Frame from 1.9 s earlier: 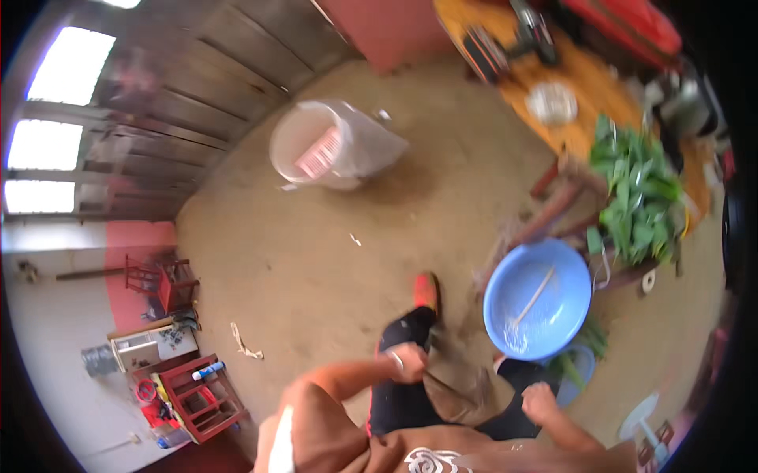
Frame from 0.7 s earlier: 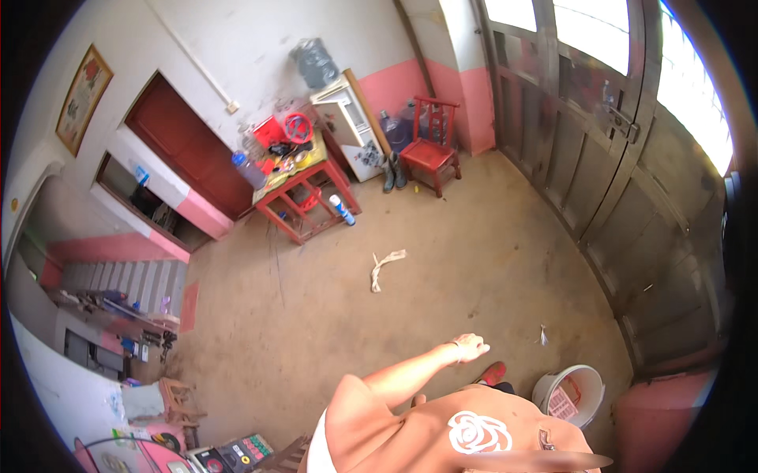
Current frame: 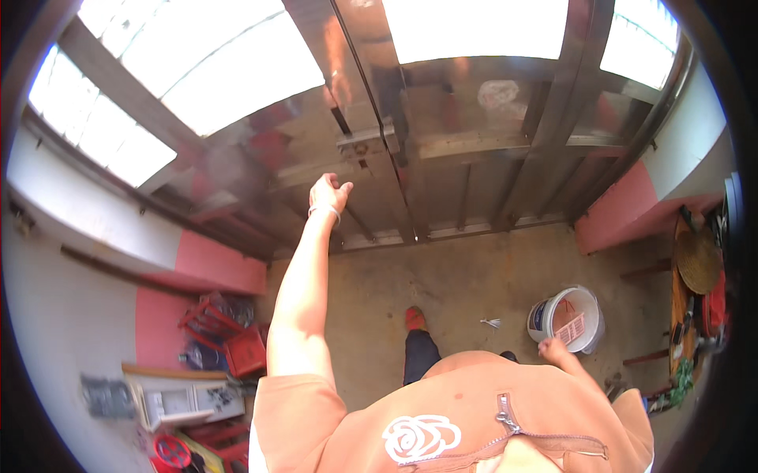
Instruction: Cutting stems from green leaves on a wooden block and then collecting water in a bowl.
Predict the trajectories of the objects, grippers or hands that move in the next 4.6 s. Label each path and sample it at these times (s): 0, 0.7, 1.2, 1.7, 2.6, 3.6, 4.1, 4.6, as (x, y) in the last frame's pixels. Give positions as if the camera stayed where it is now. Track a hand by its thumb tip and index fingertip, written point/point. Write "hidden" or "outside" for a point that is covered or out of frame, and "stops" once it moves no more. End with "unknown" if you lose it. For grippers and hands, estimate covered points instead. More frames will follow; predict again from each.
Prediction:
steel door leaf with barred window: (261, 118) (256, 103) (169, 161) (152, 185) (186, 220) (172, 262) (255, 235) (147, 237)
left hand: (352, 185)/(334, 179) (338, 191)/(333, 190) (351, 321)/(326, 302) (263, 340)/(264, 341) (290, 379)/(284, 374) (295, 352)/(291, 348) (341, 326)/(343, 323) (266, 329)/(268, 325)
right hand: (540, 348)/(539, 349) (495, 369)/(494, 370) (484, 387)/(481, 387) (467, 359)/(468, 359) (428, 350)/(429, 350) (439, 274)/(441, 276) (420, 263)/(422, 266) (438, 274)/(439, 277)

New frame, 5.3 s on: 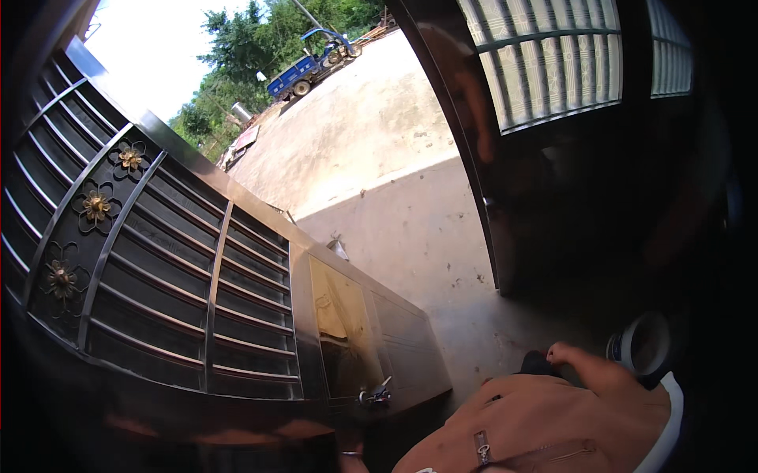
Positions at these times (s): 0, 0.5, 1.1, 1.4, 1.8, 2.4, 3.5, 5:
steel door leaf with barred window: (225, 296) (275, 251) (358, 200) (384, 194) (478, 108) (478, 108) hidden hidden
left hand: (356, 417)/(360, 411) (414, 368)/(420, 357) (440, 242)/(451, 242) (455, 222)/(461, 228) (440, 188)/(446, 195) unknown
right hand: (548, 360)/(546, 360) (598, 363)/(598, 366) (588, 415)/(586, 416) (594, 412)/(590, 416) (548, 398)/(544, 402) (561, 439)/(557, 437) outside unknown

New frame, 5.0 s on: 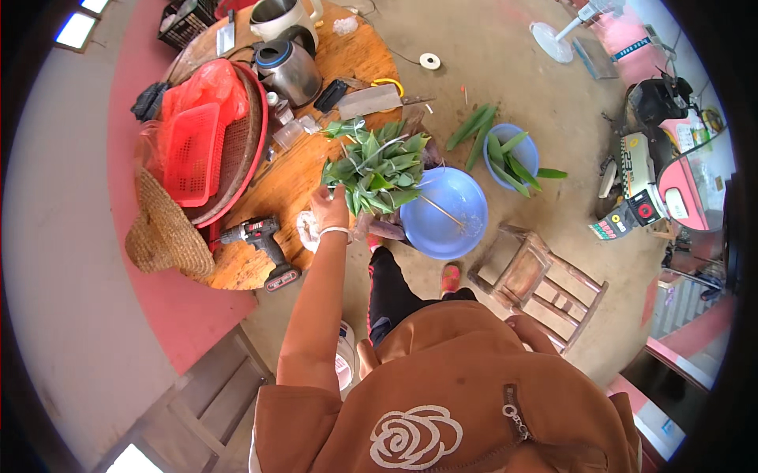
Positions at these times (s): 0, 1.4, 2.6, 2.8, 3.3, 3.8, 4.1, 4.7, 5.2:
steel cleaver with dark handle: (374, 101) (374, 101) (374, 101) (374, 101) (374, 101) (371, 96) (369, 97) (396, 64) (440, 186)
tied bunch of green leaf-wrapped dumplings: (353, 189) (350, 193) (431, 201) (411, 201) (370, 157) (370, 157) (379, 143) (393, 145) (401, 155)
left hand: (340, 187)/(329, 187) (362, 198)/(353, 183) (431, 234)/(428, 215) (424, 235)/(422, 219) (402, 219)/(397, 197) (420, 164)/(424, 150) (408, 154)/(423, 138) (421, 157)/(412, 140) (418, 163)/(428, 147)
right hand: (507, 325)/(505, 326) (444, 222)/(442, 217) (453, 187)/(448, 175) (452, 138)/(448, 129) (416, 92)/(411, 83) (408, 93)/(407, 88) (414, 91)/(413, 89) (438, 83)/(443, 83) (481, 202)/(481, 207)

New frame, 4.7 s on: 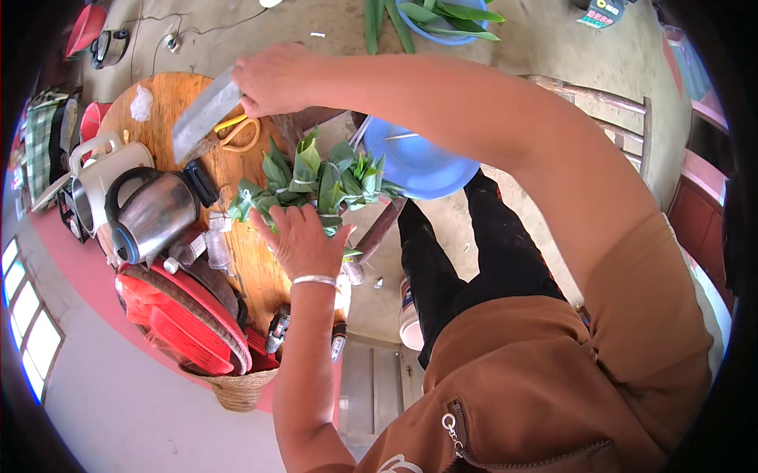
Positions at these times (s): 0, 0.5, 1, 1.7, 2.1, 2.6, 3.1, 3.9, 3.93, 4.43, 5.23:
steel cleaver with dark handle: (208, 112) (400, 180) (383, 216) (361, 224) (350, 228) (343, 229) (340, 228) (417, 209) (424, 204) (464, 184) (441, 192)
tied bunch of green leaf-wrapped dumplings: (302, 231) (323, 222) (327, 225) (320, 223) (317, 224) (318, 224) (314, 225) (313, 261) (311, 256) (330, 270) (321, 253)
left hand: (342, 224)/(312, 218) (345, 232)/(337, 204) (341, 233)/(350, 205) (340, 224)/(349, 201) (335, 224)/(344, 199) (334, 224)/(344, 197) (332, 227)/(342, 199) (355, 258)/(350, 243) (361, 261)/(350, 246) (376, 230)/(368, 230) (350, 226)/(336, 219)
right hand: (258, 103)/(265, 87) (464, 206)/(468, 204) (451, 227)/(454, 225) (423, 227)/(426, 226) (408, 228)/(411, 226) (402, 227)/(407, 224) (402, 226)/(407, 224) (460, 236)/(471, 236) (468, 239)/(480, 239) (519, 240)/(525, 237) (505, 219)/(508, 212)

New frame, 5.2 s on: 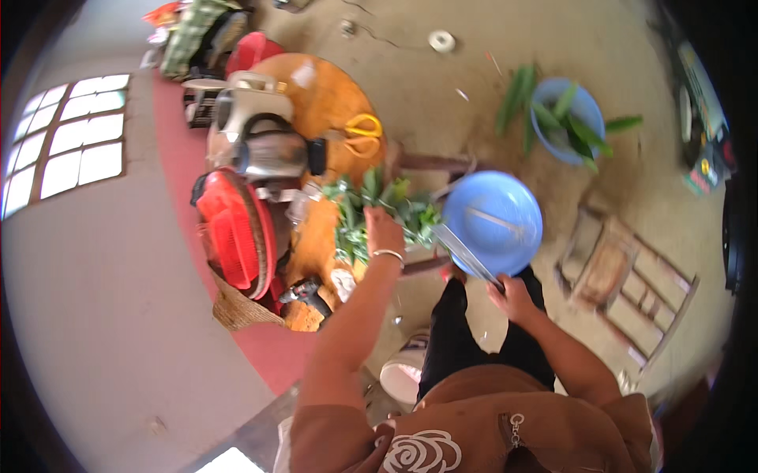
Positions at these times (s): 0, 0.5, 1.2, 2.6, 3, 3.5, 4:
steel cleaver with dark handle: (462, 253) (426, 245) (410, 234) (408, 229) (414, 239) (410, 233) (411, 230)
tied bunch of green leaf-wrapped dumplings: (361, 239) (388, 221) (395, 218) (400, 219) (389, 219) (376, 221) (377, 221)
left hand: (388, 232)/(383, 224) (400, 224)/(393, 225) (405, 220)/(397, 219) (407, 222)/(401, 221) (401, 240)/(397, 223) (386, 249)/(390, 227) (387, 245)/(393, 230)
right hand: (487, 288)/(493, 286) (453, 269)/(458, 273) (437, 259)/(440, 258) (436, 257)/(438, 258) (441, 264)/(444, 263) (442, 256)/(448, 254) (443, 252)/(450, 251)

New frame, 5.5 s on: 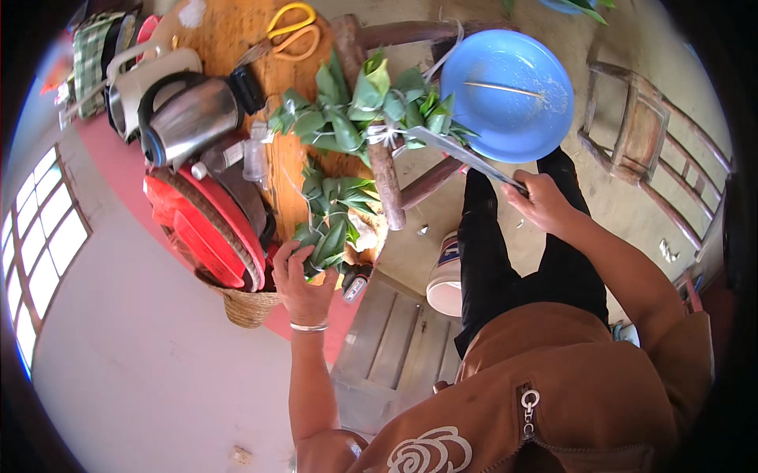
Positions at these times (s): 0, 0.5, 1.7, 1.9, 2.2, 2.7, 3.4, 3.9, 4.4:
steel cleaver with dark handle: (456, 154) (433, 193) (441, 230) (438, 234) (437, 235) (441, 245) (446, 235) (430, 244) (436, 234)
tied bunch of green leaf-wrapped dumplings: (324, 239) (270, 278) (286, 278) (282, 295) (278, 311) (303, 281) (302, 238) (303, 245) (314, 245)
tied bunch of green leaf-wrapped dumplings: (338, 193) (298, 226) (291, 197) stops
left hand: (325, 267)/(310, 249) (256, 282)/(254, 277) (260, 277)/(265, 272) (253, 299)/(259, 293) (246, 321)/(254, 309) (287, 281)/(275, 274) (279, 236)/(267, 237) (285, 239)/(265, 231) (296, 232)/(278, 218)
right hand: (506, 191)/(513, 194) (481, 232)/(493, 237) (491, 267)/(506, 265) (486, 271)/(502, 268) (485, 272)/(501, 270) (487, 279)/(502, 276) (488, 272)/(505, 271) (471, 283)/(487, 282) (475, 274)/(491, 272)

